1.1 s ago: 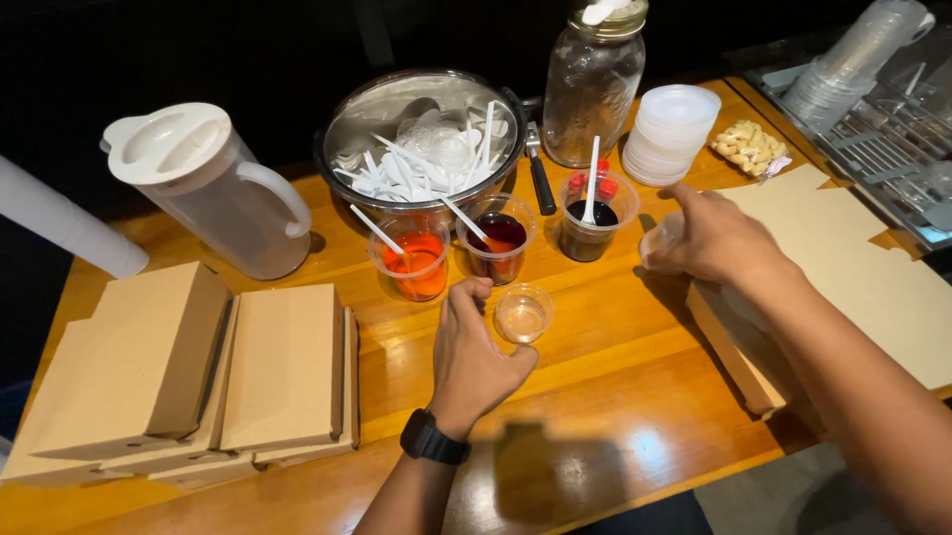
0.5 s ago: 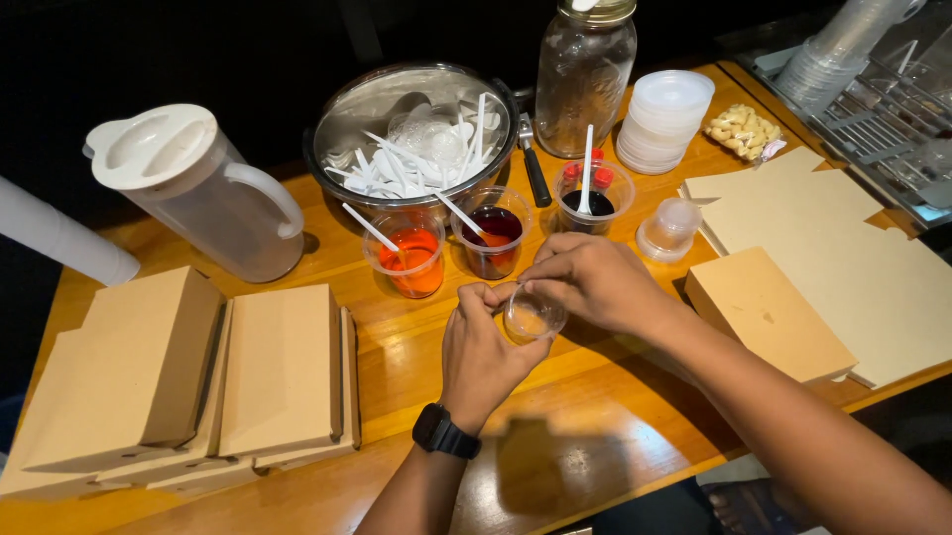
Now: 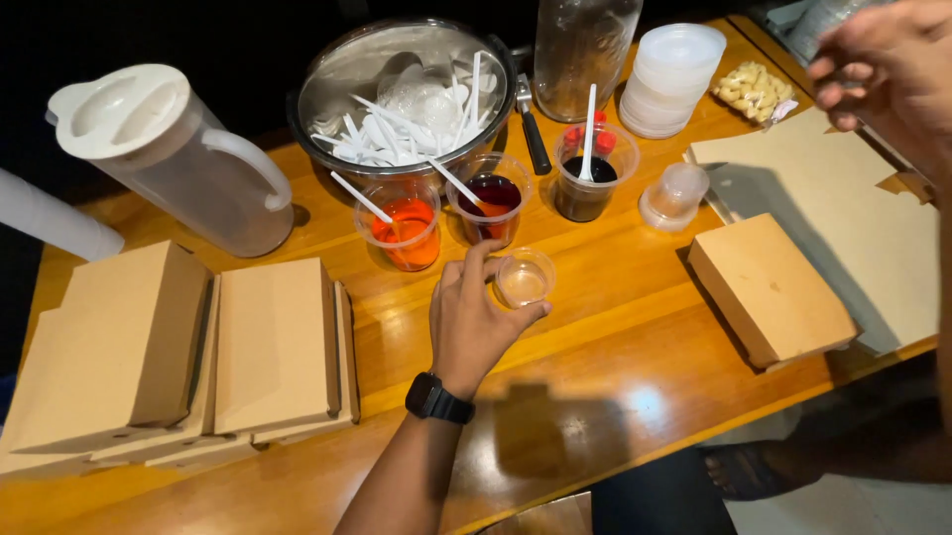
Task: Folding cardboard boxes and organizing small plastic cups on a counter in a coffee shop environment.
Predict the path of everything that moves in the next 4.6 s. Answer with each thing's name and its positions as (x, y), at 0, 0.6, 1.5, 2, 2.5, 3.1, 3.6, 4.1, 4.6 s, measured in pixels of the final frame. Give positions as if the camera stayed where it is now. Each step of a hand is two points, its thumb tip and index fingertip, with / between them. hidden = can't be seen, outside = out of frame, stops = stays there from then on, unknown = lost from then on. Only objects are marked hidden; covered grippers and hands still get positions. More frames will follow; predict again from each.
white plastic spoon: (457, 184) (457, 184) (464, 175) (492, 181) (492, 174) (480, 190) (475, 191) (472, 188) (475, 183)
left hand: (547, 315)/(505, 252) (531, 317)/(495, 275) (532, 315)/(500, 268) (526, 309)/(500, 261) stops
right hand: (798, 77)/(809, 45) (456, 159)/(452, 128) (456, 180)/(462, 173) (481, 181)/(474, 183) (478, 174)/(468, 177) (465, 189)/(451, 190) (461, 189)/(452, 190) (464, 185)/(454, 187) (470, 179)/(453, 183)

